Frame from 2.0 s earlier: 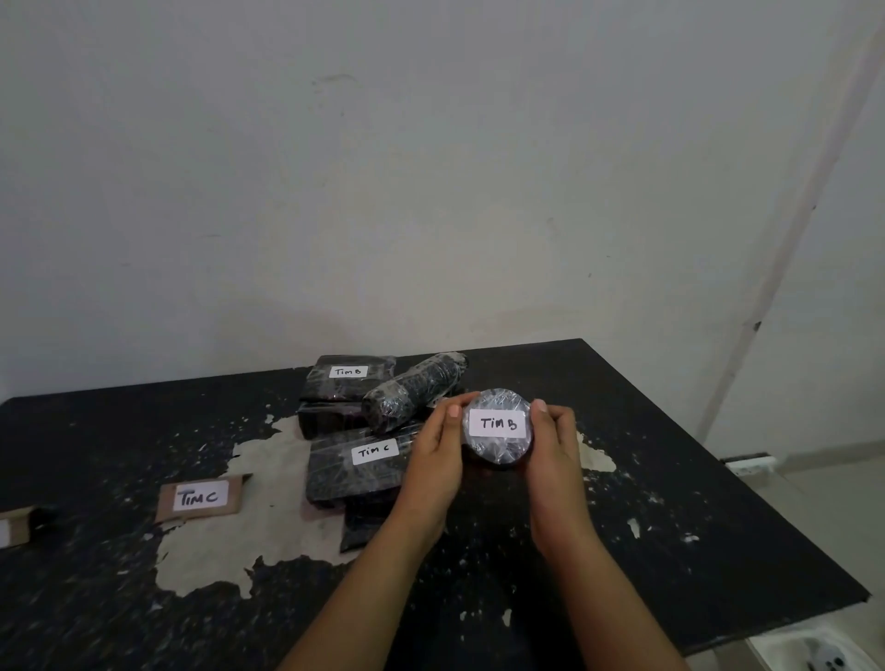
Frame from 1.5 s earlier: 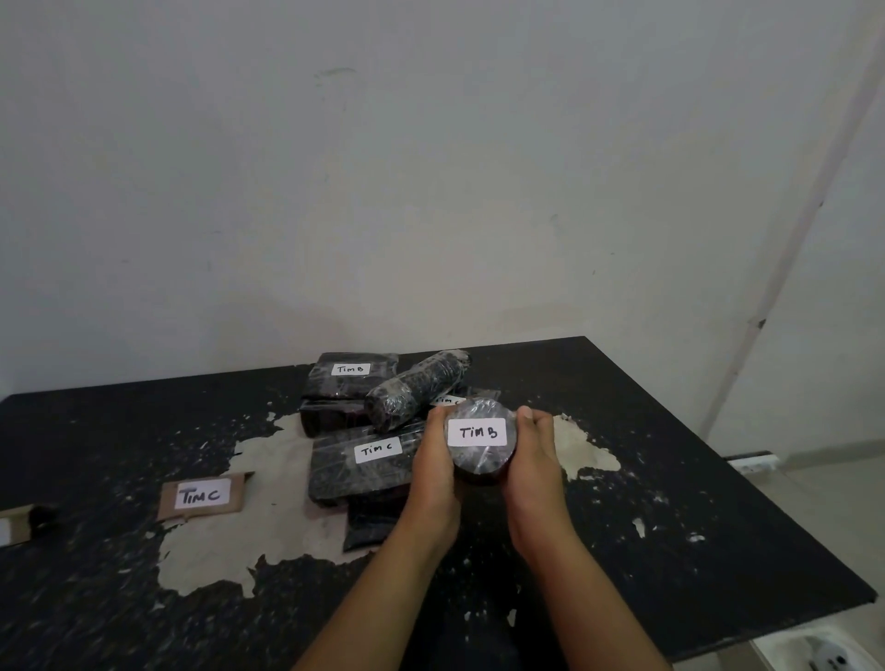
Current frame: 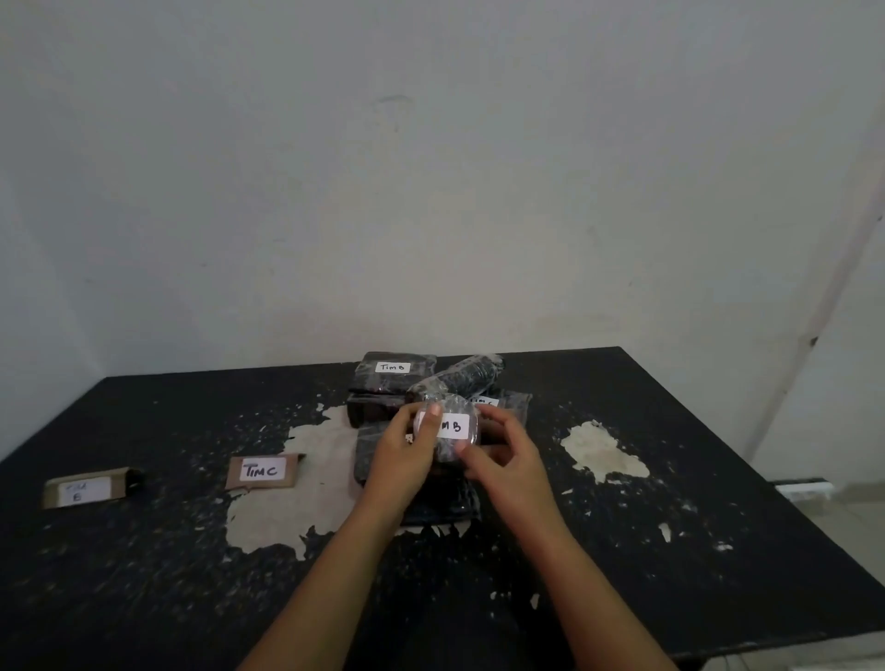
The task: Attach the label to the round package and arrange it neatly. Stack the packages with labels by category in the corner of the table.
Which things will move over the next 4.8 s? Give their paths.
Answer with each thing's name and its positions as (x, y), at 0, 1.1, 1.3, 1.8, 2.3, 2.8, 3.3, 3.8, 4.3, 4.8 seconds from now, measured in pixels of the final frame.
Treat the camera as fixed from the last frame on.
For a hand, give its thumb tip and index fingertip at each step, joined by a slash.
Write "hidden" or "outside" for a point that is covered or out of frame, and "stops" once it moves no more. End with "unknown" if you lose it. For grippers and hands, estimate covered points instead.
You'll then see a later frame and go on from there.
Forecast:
round wrapped package labeled Tim B: (448, 430) (290, 393) (231, 396) (181, 387) (172, 376) (157, 379) (147, 380) (134, 382) stops
left hand: (437, 404)/(442, 408) (254, 396)/(251, 377) (192, 402)/(188, 382) (148, 390)/(143, 371) (143, 378)/(141, 365) (121, 374)/(119, 366) (116, 373)/(108, 372) (169, 349)/(166, 352) (301, 347)/(301, 352) (369, 372)/(356, 365)
right hand: (460, 439)/(475, 405) (283, 404)/(306, 374) (222, 404)/(243, 379) (171, 389)/(184, 365) (166, 370)/(179, 355) (152, 368)/(163, 370) (147, 373)/(170, 372) (196, 360)/(212, 346) (306, 351)/(319, 340) (397, 365)/(412, 357)

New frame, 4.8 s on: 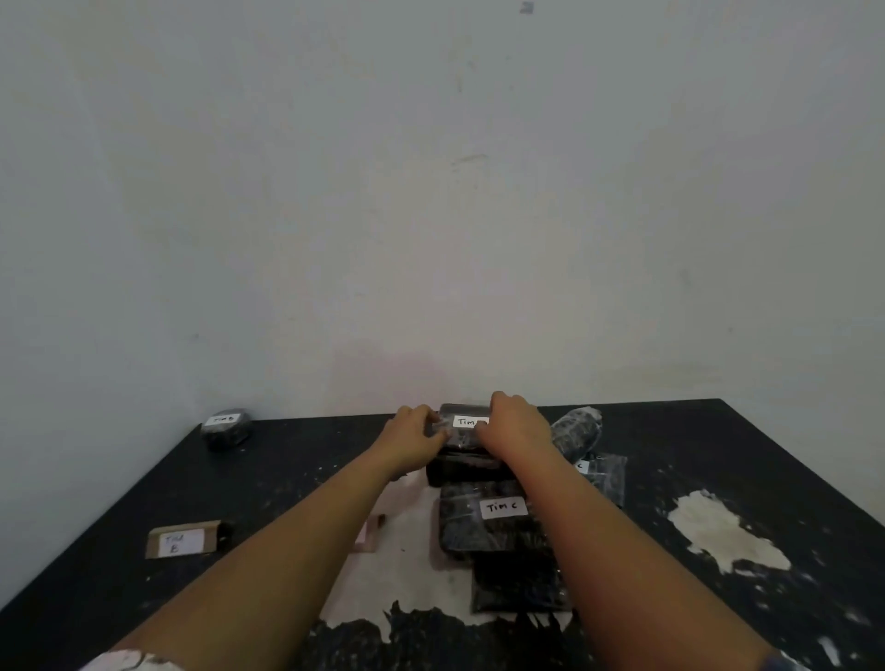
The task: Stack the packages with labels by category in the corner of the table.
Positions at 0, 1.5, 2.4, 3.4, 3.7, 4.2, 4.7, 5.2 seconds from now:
flat black package labeled Tim B: (466, 426) (390, 390) (213, 440) (210, 433) stops
thick black box package labeled Tim B: (463, 468) (463, 468) (463, 468) (463, 468) (463, 468) (463, 468) (473, 444) (468, 442)
cylindrical black wrapped package: (575, 432) (575, 432) (575, 432) (575, 432) (575, 432) (575, 432) (551, 401) (550, 423)
left hand: (451, 429)/(436, 420) (325, 410)/(326, 419) (165, 447)/(166, 447) (222, 429)/(222, 428) (330, 416)/(331, 422) (457, 449)/(448, 446) (452, 449)/(426, 435) (444, 440)/(434, 460)
right hand: (479, 422)/(494, 413) (418, 386)/(427, 368) (244, 443)/(247, 429) (295, 424)/(302, 415) (374, 404)/(377, 396) (505, 425)/(514, 412) (509, 422)/(511, 414) (491, 435)/(500, 430)

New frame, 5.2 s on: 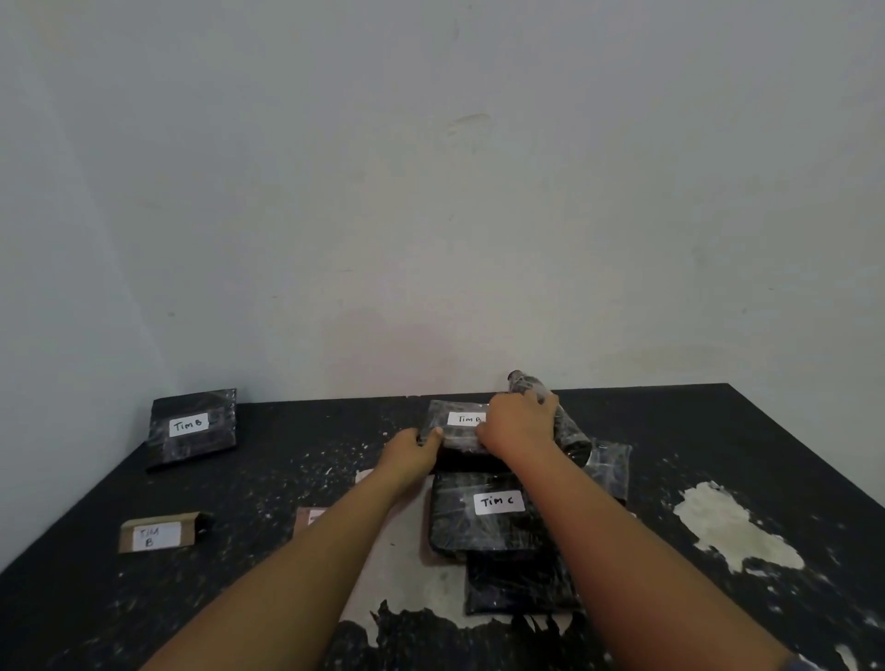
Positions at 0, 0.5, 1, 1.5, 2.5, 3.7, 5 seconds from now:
thick black box package labeled Tim B: (463, 429) (430, 386) (326, 394) (198, 417) (183, 434) (176, 438) (176, 438)
cylindrical black wrapped package: (553, 416) (750, 396) stops
black box package labeled Tim C: (607, 470) (607, 470) (607, 470) (607, 470) (607, 470) (607, 470) (558, 456)
left hand: (438, 427)/(427, 447) (410, 393)/(390, 378) (295, 399)/(280, 381) (158, 425)/(148, 413) (157, 438)/(121, 429) (444, 393)/(434, 394) (531, 447)/(510, 461)
right hand: (488, 423)/(497, 418) (458, 379)/(469, 373) (381, 389)/(396, 374) (244, 429)/(266, 404) (237, 444)/(249, 417) (467, 390)/(468, 374) (605, 450)/(634, 443)

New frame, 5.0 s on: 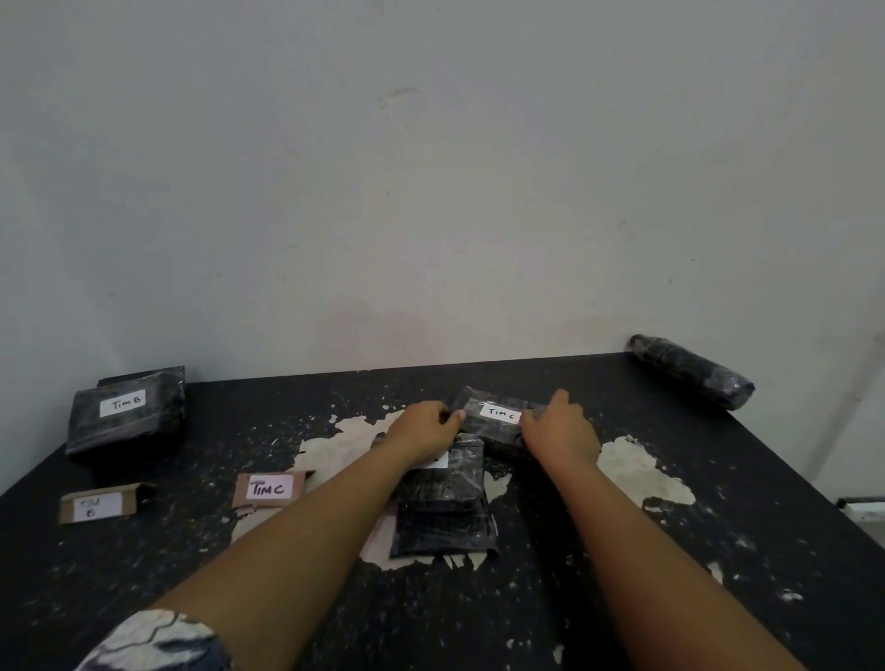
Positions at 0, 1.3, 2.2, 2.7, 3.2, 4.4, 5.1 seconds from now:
black box package labeled Tim C: (498, 421) (302, 373) (301, 377) (295, 388) stops
wide rounded black package labeled Tim C: (442, 475) (442, 475) (442, 475) (442, 475) (442, 475) (390, 412) (298, 353)
left hand: (463, 410)/(446, 425) (260, 386)/(253, 375) (269, 382)/(262, 377) (285, 383)/(275, 382) (367, 412)/(355, 430) (351, 401)/(345, 405) (263, 347)/(260, 346)
right hand: (531, 410)/(559, 403) (314, 375)/(341, 342) (316, 373)/(334, 372) (337, 372)/(356, 361) (413, 396)/(428, 398) (417, 404)/(433, 385) (303, 363)/(338, 327)

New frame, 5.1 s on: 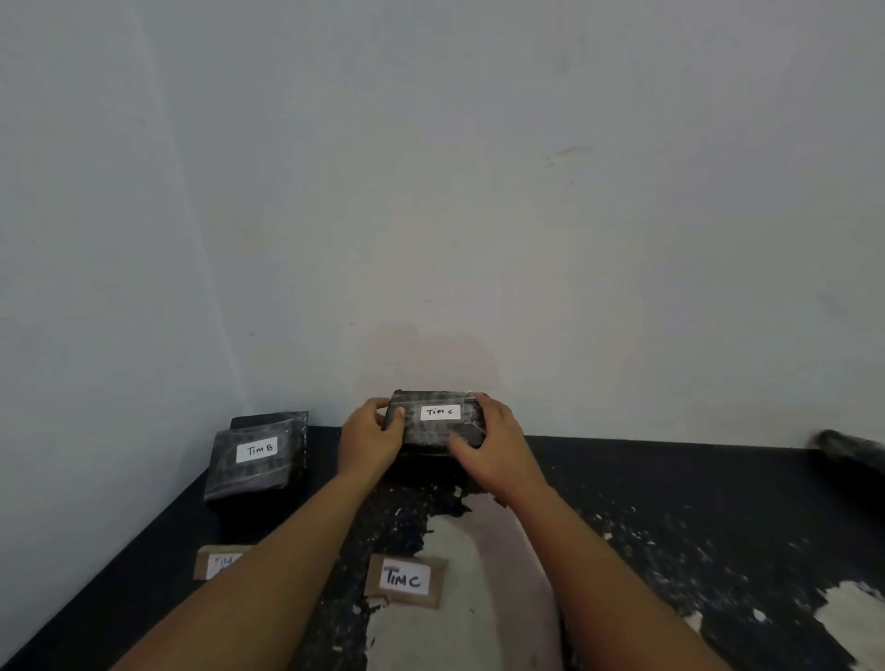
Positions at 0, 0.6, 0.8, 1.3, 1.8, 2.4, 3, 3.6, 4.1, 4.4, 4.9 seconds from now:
wide rounded black package labeled Tim C: (437, 419) (416, 420) stops
small thin black packet labeled Tim B: outside outside outside outside outside outside (630, 665) (596, 613) (493, 518) (428, 495) (298, 464)
left hand: (399, 408)/(392, 404) (388, 415)/(375, 409) (389, 416)/(377, 410) (391, 416)/(369, 405) (420, 415)/(406, 415) (538, 502)/(525, 519) (575, 591)/(552, 603) (549, 556)/(527, 541) (465, 480)/(442, 455) (405, 458)/(387, 436) (280, 445)/(271, 430)
right hand: (448, 435)/(478, 394) (422, 435)/(452, 397) (422, 432)/(452, 401) (426, 432)/(454, 396) (467, 427)/(480, 411) (600, 493)/(599, 490) (641, 598)/(658, 608) (610, 563)/(625, 578) (526, 492)/(530, 474) (458, 473)/(463, 456) (307, 503)/(336, 429)

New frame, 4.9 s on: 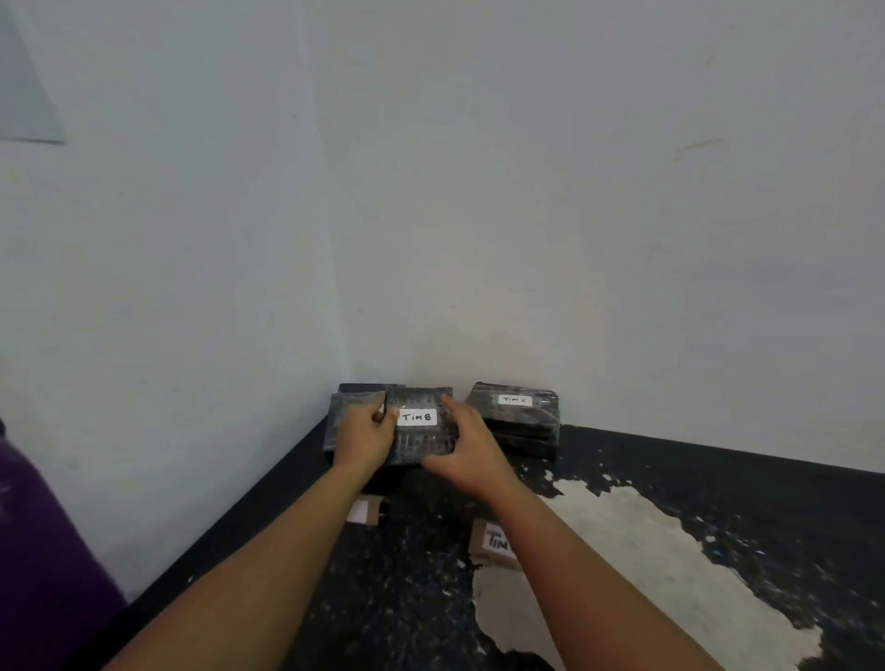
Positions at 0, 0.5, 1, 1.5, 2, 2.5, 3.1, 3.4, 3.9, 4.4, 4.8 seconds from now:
thick black box package labeled Tim B: (340, 419) (340, 419) (340, 419) (364, 425) (360, 403) (370, 402) (362, 403) (360, 398) (361, 405) (376, 429) (378, 427)
small thin black packet labeled Tim B: (419, 425) (368, 378) (363, 379) (368, 376) (379, 360) (393, 360) (379, 360) (376, 359) (375, 363) (388, 394) (387, 390)
left hand: (395, 409)/(385, 395) (363, 384)/(351, 373) (350, 379)/(345, 367) (346, 402)/(340, 377) (343, 378)/(341, 370) (350, 352)/(354, 375) (373, 420)/(340, 364) (373, 415)/(363, 394) (373, 414)/(363, 401) (384, 463)/(358, 425) (375, 461)/(363, 408)
right hand: (423, 461)/(445, 400) (362, 400)/(375, 379) (356, 396)/(379, 375) (365, 384)/(391, 370) (377, 375)/(407, 357) (389, 377)/(420, 360) (380, 375)/(401, 359) (381, 369)/(401, 356) (385, 368)/(405, 354) (403, 401)/(420, 386) (396, 397)/(418, 385)

